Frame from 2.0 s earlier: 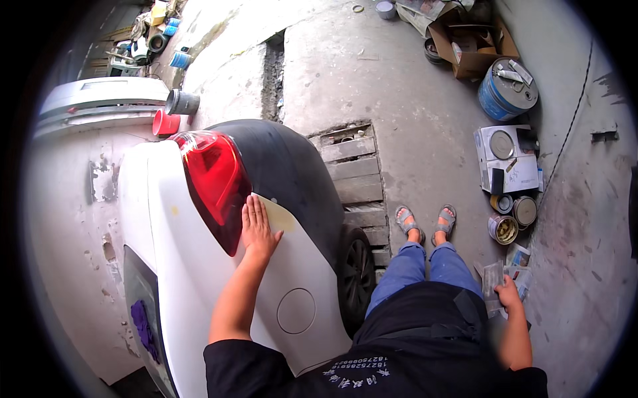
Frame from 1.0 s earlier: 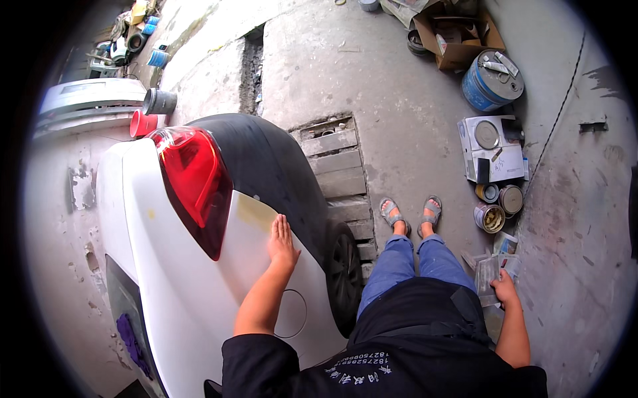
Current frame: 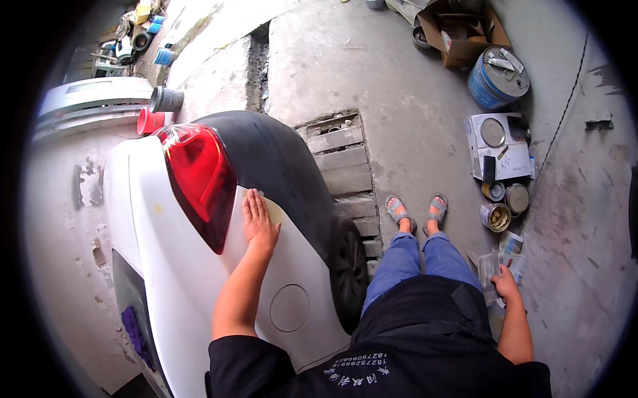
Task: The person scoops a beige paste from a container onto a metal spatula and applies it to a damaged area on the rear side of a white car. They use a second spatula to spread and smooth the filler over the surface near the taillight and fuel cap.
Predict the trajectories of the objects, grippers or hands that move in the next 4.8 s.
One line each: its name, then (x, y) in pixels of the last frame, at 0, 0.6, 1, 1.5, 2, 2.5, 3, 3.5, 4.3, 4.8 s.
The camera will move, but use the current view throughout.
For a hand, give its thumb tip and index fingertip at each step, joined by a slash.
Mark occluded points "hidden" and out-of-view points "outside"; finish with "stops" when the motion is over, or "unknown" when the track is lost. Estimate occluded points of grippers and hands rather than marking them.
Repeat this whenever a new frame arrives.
dark metal spatula blade: (488, 273) (489, 274) (488, 275) (487, 274) (491, 273) (487, 272) (491, 270) (493, 268) (499, 223) (500, 211)
left hand: (279, 223)/(260, 196) (292, 228)/(279, 203) (295, 236)/(283, 211) (279, 220)/(259, 194) (302, 244)/(290, 217) (303, 268)/(294, 242) (289, 228)/(274, 202) (320, 264)/(307, 239) (362, 272)/(353, 265) (375, 284)/(375, 284)
right hand: (493, 278)/(494, 268) (493, 282)/(496, 270) (492, 282)/(495, 270) (491, 278)/(493, 266) (495, 280)/(498, 268) (491, 277)/(493, 266) (496, 276)/(497, 265) (499, 276)/(502, 264) (504, 227)/(502, 217) (513, 224)/(510, 215)

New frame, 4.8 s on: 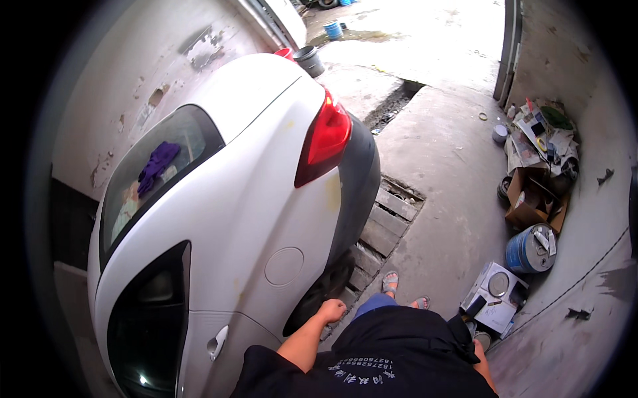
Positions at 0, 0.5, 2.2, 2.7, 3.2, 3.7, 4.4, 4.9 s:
dark metal spatula blade: (464, 331) (470, 323) (449, 347) stops
left hand: (345, 308)/(344, 310) (346, 308)/(341, 314) (372, 307)/(369, 301) (366, 305)/(362, 300) stops
right hand: (467, 345)/(468, 338) (468, 334)/(470, 326) (452, 348)/(455, 344) stops

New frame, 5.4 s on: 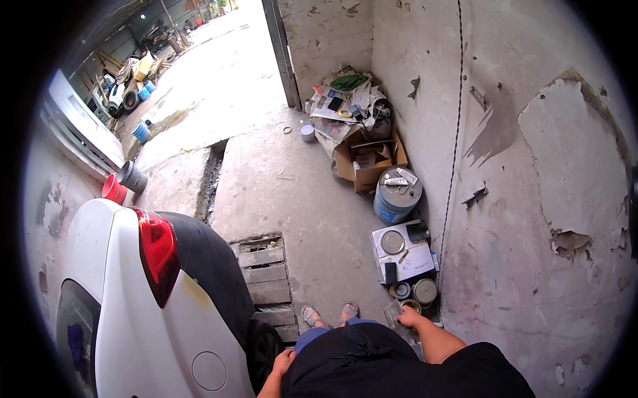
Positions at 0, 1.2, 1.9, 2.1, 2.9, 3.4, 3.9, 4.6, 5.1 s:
dark metal spatula blade: (394, 315) (392, 315) (392, 315) (394, 310) (384, 296) (377, 287) (344, 238) (265, 143) (230, 123)
left hand: (294, 353)/(293, 352) (293, 353)/(293, 352) (295, 354)/(295, 353) (297, 350)/(296, 350) (301, 355)/(301, 353) (284, 332)/(282, 334) (266, 284)/(261, 288) (244, 168)/(247, 169) (223, 123)/(226, 122)
right hand: (396, 319)/(398, 312) (394, 319)/(396, 310) (396, 318)/(398, 310) (399, 317)/(397, 311) (399, 303)/(399, 295) (380, 289)/(385, 278) (344, 240)/(349, 231) (269, 143)/(267, 142) (234, 121)/(234, 122)

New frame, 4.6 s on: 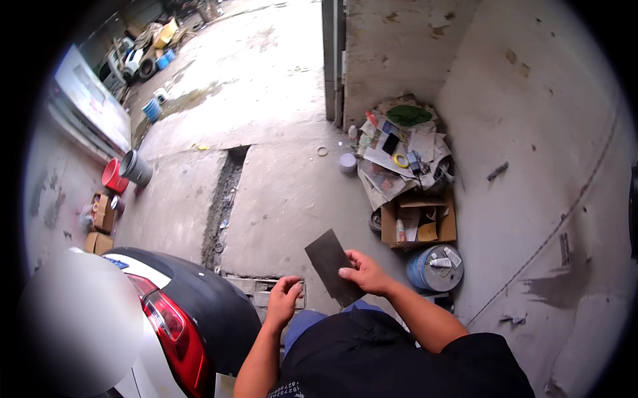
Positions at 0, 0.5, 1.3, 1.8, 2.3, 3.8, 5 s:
dark metal spatula blade: (332, 265) (275, 207) (231, 147) (215, 117) (210, 109) (211, 90) (213, 95)
gray metal spatula blade: hidden hidden (239, 140) (242, 113) (221, 104) (234, 85) (223, 82)
left hand: (297, 284)/(299, 280) (263, 205)/(267, 200) (214, 146)/(220, 147) (201, 120)/(204, 121) (202, 108)/(206, 107) (204, 91)/(207, 89) (212, 93)/(212, 91)
right hand: (340, 271)/(334, 259) (282, 210)/(280, 202) (237, 145)/(238, 144) (243, 106)/(244, 103) (211, 112)/(222, 112) (234, 83)/(236, 84) (224, 83)/(223, 81)

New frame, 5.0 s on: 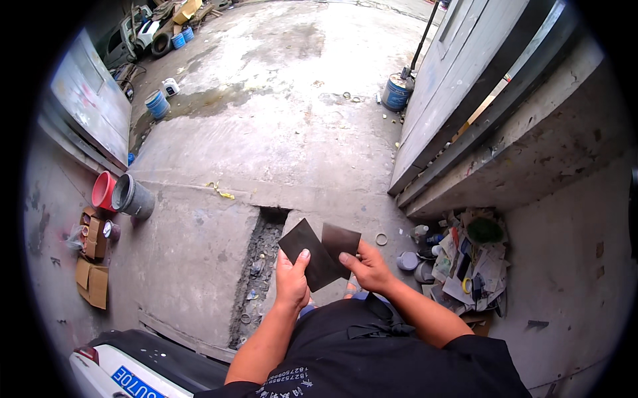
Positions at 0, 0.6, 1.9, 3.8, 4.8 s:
dark metal spatula blade: (310, 255) (303, 253) (305, 252) (285, 282) (300, 291)
gray metal spatula blade: (340, 248) (333, 258) (336, 256) (341, 270) (347, 267)
left hand: (309, 252)/(302, 239) (303, 249)/(295, 235) (306, 248)/(302, 235) (299, 251)/(300, 256) (318, 263)/(318, 268)
right hand: (344, 256)/(337, 238) (339, 267)/(329, 243) (339, 264)/(338, 262) (349, 272)/(338, 256) (350, 267)/(343, 254)

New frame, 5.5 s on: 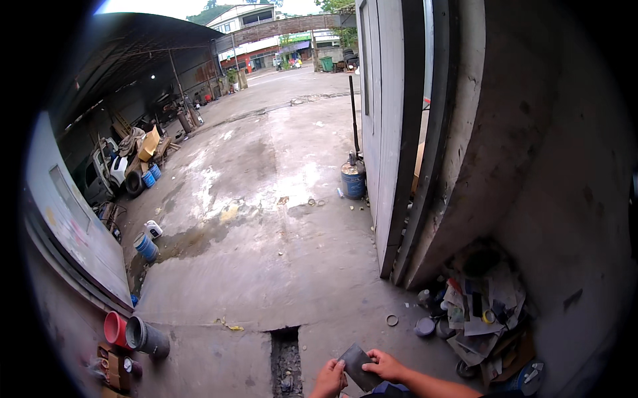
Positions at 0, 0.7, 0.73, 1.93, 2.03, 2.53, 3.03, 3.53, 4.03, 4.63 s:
dark metal spatula blade: (349, 385) (391, 349) (393, 349) (381, 321) (379, 317) (373, 318) (374, 318) (378, 316) (387, 314) (393, 322)
gray metal spatula blade: (359, 366) (404, 337) (405, 337) (395, 307) (392, 303) (385, 303) (386, 303) (391, 302) (400, 304) (412, 309)
round pale metal can lid: (426, 326) (426, 326) (426, 326) (426, 326) (424, 325) (423, 325) (424, 323) (429, 334) (436, 350) (443, 332)
left hand: (341, 361)/(342, 366) (395, 331)/(392, 341) (397, 333)/(393, 342) (388, 310)/(386, 313) (386, 307)/(384, 309) (379, 307)/(377, 309) (380, 308)/(377, 309) (385, 307)/(383, 308) (394, 308)/(392, 310) (400, 315)/(399, 318)
right hand: (362, 366)/(362, 361) (407, 338)/(406, 346) (408, 338)/(408, 347) (415, 336)/(427, 328) (415, 333)/(428, 322) (415, 332)/(423, 318) (416, 333)/(422, 317) (424, 339)/(432, 332) (441, 357)/(437, 360) (414, 315)/(410, 313)

